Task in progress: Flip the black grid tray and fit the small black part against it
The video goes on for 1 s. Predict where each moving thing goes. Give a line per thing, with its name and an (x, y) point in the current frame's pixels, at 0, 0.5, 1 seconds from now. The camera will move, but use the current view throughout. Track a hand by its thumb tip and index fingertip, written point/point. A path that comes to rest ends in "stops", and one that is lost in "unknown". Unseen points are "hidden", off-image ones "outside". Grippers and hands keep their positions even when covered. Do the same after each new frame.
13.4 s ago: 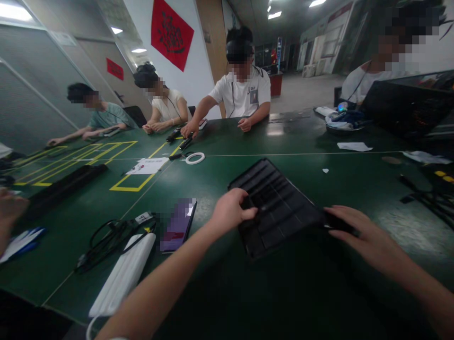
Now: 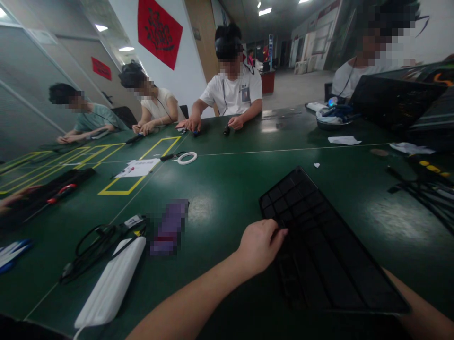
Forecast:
black grid tray: (325, 247) (324, 247) (277, 201)
left hand: (284, 231)/(279, 239) (285, 238)/(279, 223) (256, 208)/(249, 197)

